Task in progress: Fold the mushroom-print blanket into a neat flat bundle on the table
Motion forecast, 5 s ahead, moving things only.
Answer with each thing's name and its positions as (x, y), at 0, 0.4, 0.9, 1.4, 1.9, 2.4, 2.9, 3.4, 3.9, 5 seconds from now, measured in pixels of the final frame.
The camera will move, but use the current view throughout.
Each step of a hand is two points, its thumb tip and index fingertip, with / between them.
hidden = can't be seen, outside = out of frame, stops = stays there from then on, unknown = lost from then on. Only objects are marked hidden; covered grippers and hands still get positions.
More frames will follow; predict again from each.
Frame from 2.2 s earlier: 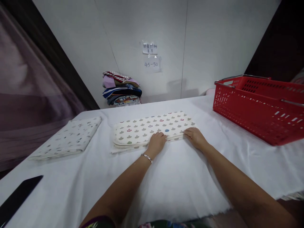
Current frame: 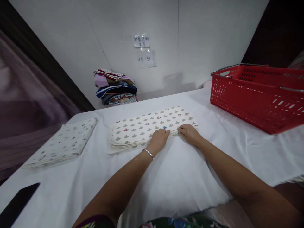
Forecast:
right hand: (181, 132)/(177, 131) (180, 134)/(176, 130) (180, 131)/(176, 130) (181, 130)/(177, 130) (180, 132)/(177, 132) (182, 131)/(179, 133) (181, 135)/(180, 136) (183, 132)/(179, 132) (184, 131)/(179, 131) (196, 123)/(198, 127)

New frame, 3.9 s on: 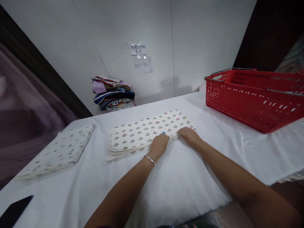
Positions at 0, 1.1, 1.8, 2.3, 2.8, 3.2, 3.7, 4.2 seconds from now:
left hand: (164, 141)/(167, 141) (164, 140)/(166, 138) (165, 140)/(167, 138) (163, 144)/(165, 141) (138, 153)/(139, 150) (127, 155)/(129, 151) stops
right hand: (182, 134)/(177, 134) (193, 125)/(195, 129) (193, 125)/(195, 128) (193, 127)/(195, 125) (181, 136)/(177, 136) (156, 146)/(153, 146) (146, 149)/(144, 148) (138, 149)/(139, 152)

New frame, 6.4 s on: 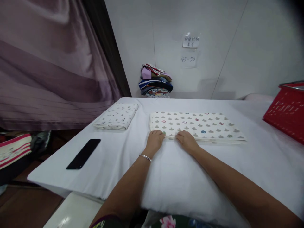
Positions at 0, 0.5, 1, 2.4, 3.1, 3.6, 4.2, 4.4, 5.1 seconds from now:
left hand: (164, 137)/(166, 137) (168, 137)/(171, 137) (168, 137)/(171, 136) (168, 137)/(170, 135) (192, 137)/(192, 137) (196, 137)/(197, 137) stops
right hand: (178, 138)/(175, 139) (185, 137)/(181, 136) (233, 141)/(228, 139) (230, 140)/(225, 139) (215, 139)/(209, 137) stops

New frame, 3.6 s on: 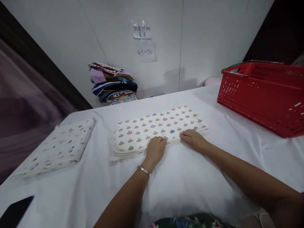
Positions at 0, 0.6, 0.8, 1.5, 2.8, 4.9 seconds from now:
cream mushroom-print blanket: (159, 127) (159, 126) (159, 126) (159, 127) (155, 128) (164, 135)
left hand: (165, 143)/(167, 141) (166, 142)/(167, 141) (166, 142)/(167, 141) (167, 143)/(168, 142) (166, 143)/(167, 143) (133, 157)/(135, 159)
right hand: (183, 139)/(179, 138) (184, 138)/(178, 138) (183, 138)/(179, 137) (183, 137)/(179, 137) (208, 122)/(207, 125) unknown

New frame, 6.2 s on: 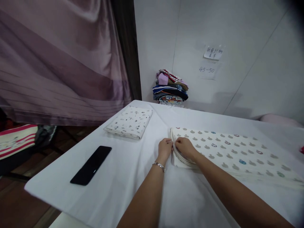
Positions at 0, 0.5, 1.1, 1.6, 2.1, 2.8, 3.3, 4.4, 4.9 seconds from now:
left hand: (172, 143)/(172, 140) (171, 144)/(174, 141) (174, 144)/(174, 145) (173, 144)/(174, 145) (174, 145)/(175, 144) (173, 142)/(175, 143) (174, 144)/(172, 144) (175, 142)/(174, 143) (176, 150)/(175, 145)
right hand: (177, 143)/(176, 146) (175, 144)/(174, 145) (180, 144)/(177, 142) (179, 144)/(178, 143) (184, 141)/(181, 140) (178, 147)/(176, 145) (181, 147)/(177, 143) (183, 163)/(179, 159) (185, 158)/(180, 158)

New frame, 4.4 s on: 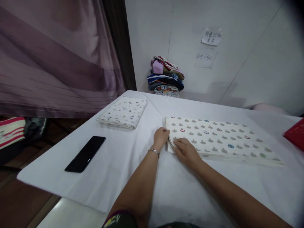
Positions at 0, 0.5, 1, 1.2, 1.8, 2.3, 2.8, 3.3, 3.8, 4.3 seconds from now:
cream mushroom-print blanket: (216, 136) (219, 136) (221, 139) (221, 139) (221, 138) (220, 138) (222, 137) (221, 137) stops
left hand: (169, 131)/(168, 132) (170, 138)/(169, 134) (173, 146)/(166, 135) (173, 146)/(167, 136) (172, 145)/(167, 136) (170, 145)/(166, 135) (167, 136)/(165, 136) (170, 126)/(165, 125) (169, 124)/(166, 129) (168, 120)/(166, 124)
right hand: (175, 149)/(172, 146) (178, 145)/(173, 145) (178, 145)/(173, 143) (177, 146)/(174, 143) (177, 148)/(174, 150) (178, 150)/(174, 152) (178, 154)/(170, 148) (176, 157)/(168, 147) stops

